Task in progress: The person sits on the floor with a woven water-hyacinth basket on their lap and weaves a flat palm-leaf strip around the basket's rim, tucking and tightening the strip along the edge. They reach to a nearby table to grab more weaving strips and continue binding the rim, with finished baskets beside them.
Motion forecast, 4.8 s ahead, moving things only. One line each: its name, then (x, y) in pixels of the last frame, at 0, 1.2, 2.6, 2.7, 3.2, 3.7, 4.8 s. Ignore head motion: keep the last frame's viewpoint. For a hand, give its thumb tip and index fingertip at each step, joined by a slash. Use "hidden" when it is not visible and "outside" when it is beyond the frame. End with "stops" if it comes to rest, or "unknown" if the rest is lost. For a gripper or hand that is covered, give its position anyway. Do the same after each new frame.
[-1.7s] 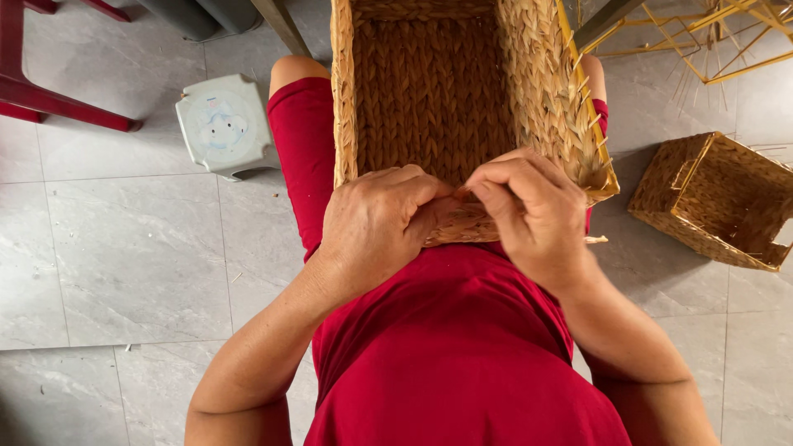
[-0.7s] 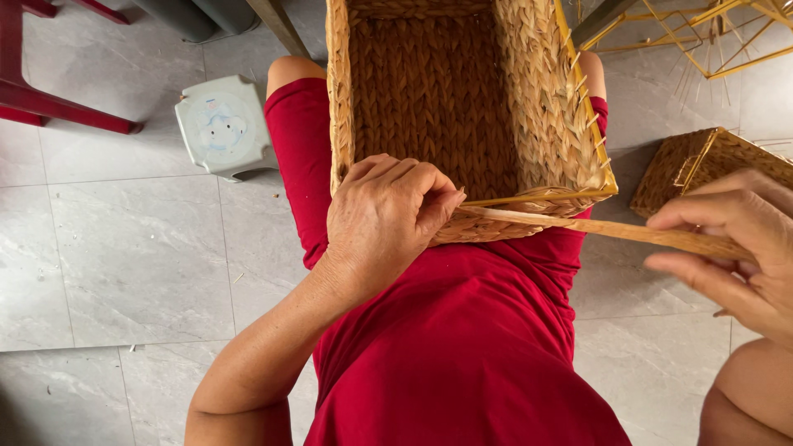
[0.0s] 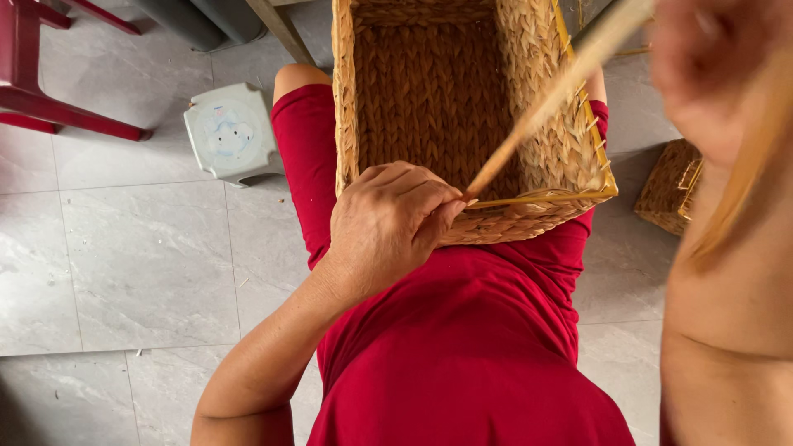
flat tan weaving strip: (595, 52) (535, 120) (500, 73) (492, 69) (441, 147) (492, 251) (518, 109)
left hand: (461, 202)/(449, 202) (444, 210)/(446, 203) (466, 211)/(463, 193) (468, 211)/(462, 194) (459, 213)/(455, 214) (449, 215)/(470, 198) (474, 217)/(472, 197)
right hand: (678, 46)/(685, 32) (486, 235)/(490, 194) (556, 50)/(569, 40) (556, 50)/(569, 40) (478, 250)/(472, 230) (510, 291)/(512, 279) (559, 28)/(572, 33)

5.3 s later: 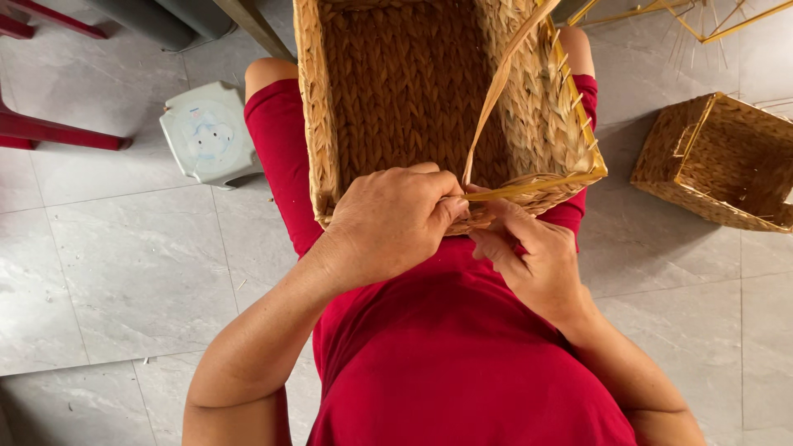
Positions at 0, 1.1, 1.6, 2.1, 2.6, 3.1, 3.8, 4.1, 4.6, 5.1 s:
flat tan weaving strip: (498, 84) (609, 183) (504, 90) (526, 90) (524, 74) (523, 258) (504, 89) (531, 89) (522, 92) (527, 96)
left hand: (461, 201)/(451, 208) (439, 201)/(456, 184) (468, 209)/(467, 191) (470, 202)/(451, 213) (464, 210)/(453, 212) (454, 207)/(463, 189) (453, 198)/(484, 171) (475, 209)/(474, 197) (471, 206)/(467, 209) (470, 215)/(475, 209)
right hand: (473, 235)/(477, 188) (699, 181)/(686, 172) (537, 19)/(535, 2) (503, 234)/(502, 199) (467, 228)/(476, 209) (541, 314)/(557, 291) (524, 31)/(530, 25) (594, 149)/(583, 151) (479, 230)/(492, 206) (484, 242)/(503, 239)

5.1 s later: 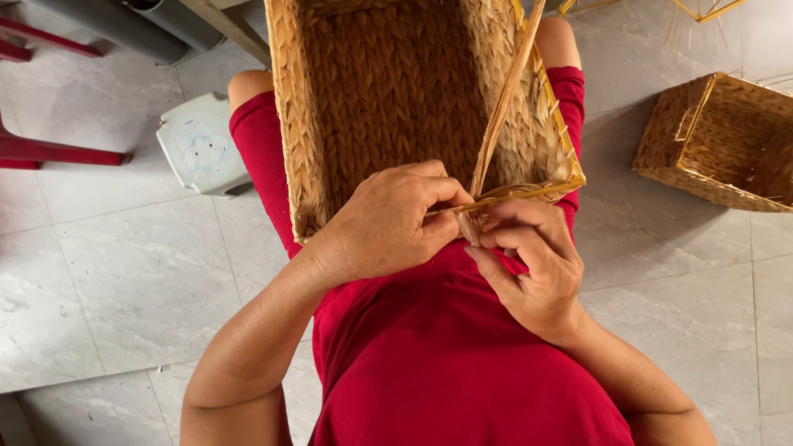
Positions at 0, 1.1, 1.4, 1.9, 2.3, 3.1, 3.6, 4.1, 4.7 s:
flat tan weaving strip: (506, 97) (566, 101) (524, 73) (492, 78) (488, 91) (525, 85) (490, 79) (498, 83) (611, 236)
left hand: (454, 219)/(461, 212) (452, 217)/(472, 196) (457, 209)/(474, 185) (471, 202)/(474, 185) (449, 208)/(481, 184) (453, 210)/(484, 172) (466, 202)/(459, 192) (457, 208)/(480, 174) (509, 222)/(513, 195)
right hand: (471, 245)/(490, 241) (687, 114)/(591, 97) (714, 57)/(616, 58) (512, 229)/(506, 210) (475, 258)/(475, 248) (629, 67)/(568, 46) (544, 220)/(528, 206) (459, 252)/(462, 247) (733, 273)/(701, 205)

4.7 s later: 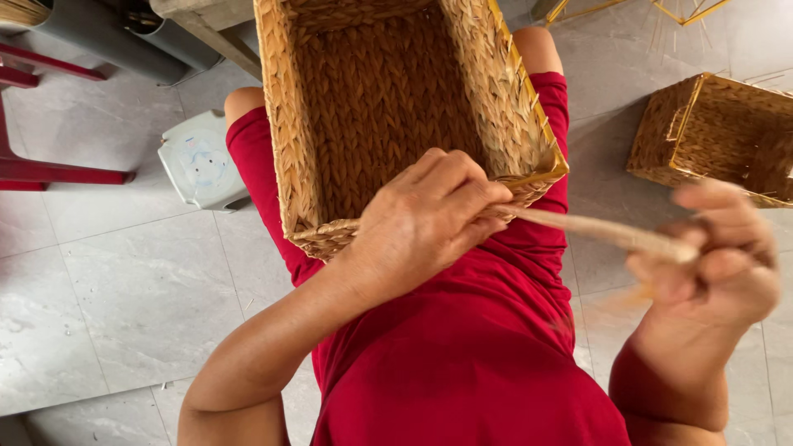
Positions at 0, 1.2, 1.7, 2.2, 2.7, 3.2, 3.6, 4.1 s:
large woven water-hyacinth basket: (393, 99) (400, 84) (400, 87) (394, 95) (393, 103) stops
flat tan weaving strip: (601, 230) (642, 67) (613, 57) (638, 103) (500, 123) (453, 137) (429, 137) (453, 102)
left hand: (498, 219)/(499, 191) (506, 210)/(490, 201) (510, 189)/(499, 181) (483, 205)/(474, 190) (475, 221)/(465, 195) (473, 221)/(460, 172) (463, 225)/(462, 191) (462, 192)/(448, 193)
right hand: (723, 261)/(687, 195) outside outside outside/(678, 12) (501, 96)/(487, 110) (473, 106)/(474, 120) (458, 133)/(458, 141) (489, 215)/(491, 205)

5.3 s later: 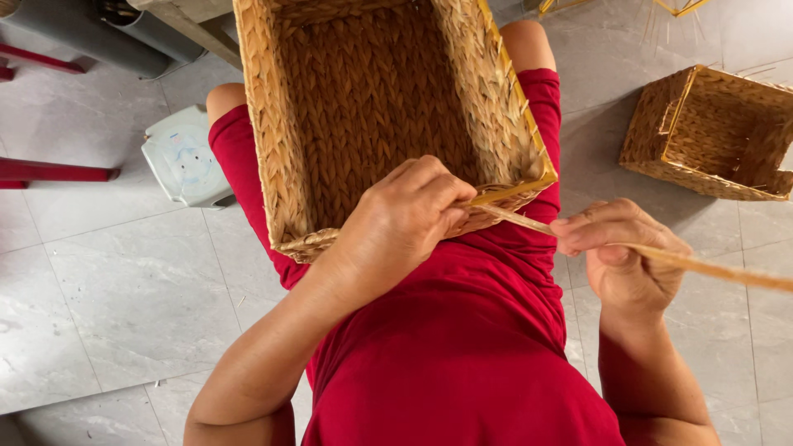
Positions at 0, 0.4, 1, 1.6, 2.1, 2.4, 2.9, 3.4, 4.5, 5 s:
flat tan weaving strip: (632, 249) (500, 52) (499, 73) (498, 87) (484, 127) (465, 131) (556, 309) (640, 258) hidden (516, 85)
left hand: (468, 218)/(468, 194) (466, 197)/(458, 191) (490, 204)/(473, 194) (483, 213)/(461, 200) (460, 199)/(453, 194) (456, 186)/(446, 189) (458, 180)/(448, 183) (467, 201)/(459, 191) (489, 194)/(470, 185) (484, 210)/(471, 197)
right hand: (614, 252)/(577, 239) (483, 79)/(483, 87) unknown

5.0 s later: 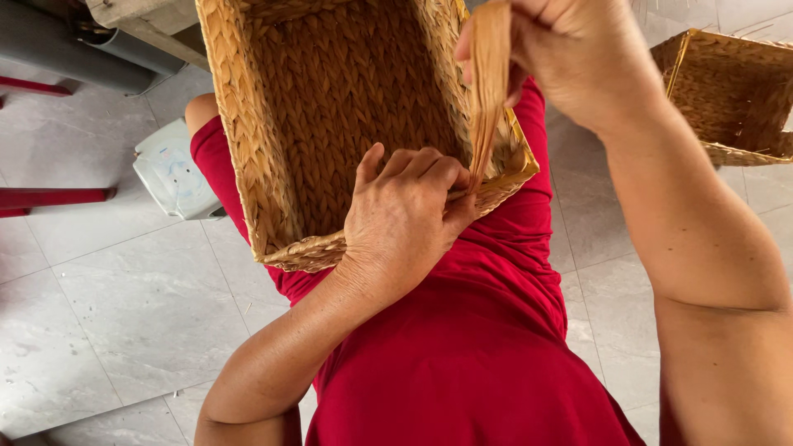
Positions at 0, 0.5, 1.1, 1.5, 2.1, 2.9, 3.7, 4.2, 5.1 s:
flat tan weaving strip: (491, 68) (463, 89) (468, 113) (611, 274) (642, 236) (512, 66) (522, 80) (480, 86) (478, 131)
left hand: (472, 200)/(458, 188) (469, 192)/(448, 172) (465, 174)/(450, 174) (471, 175)/(448, 182) (476, 196)/(469, 179) (482, 202)/(468, 177) (482, 196)/(464, 185) (484, 193)/(461, 179) (483, 174)/(463, 167)
right hand: (481, 7)/(464, 42) (456, 53)/(445, 81) (491, 197)/(494, 183) (705, 304)/(693, 313) (626, 236)/(610, 217) outside/(552, 3) (528, 24)/(504, 40) (488, 52)/(461, 66) (498, 213)/(513, 203)

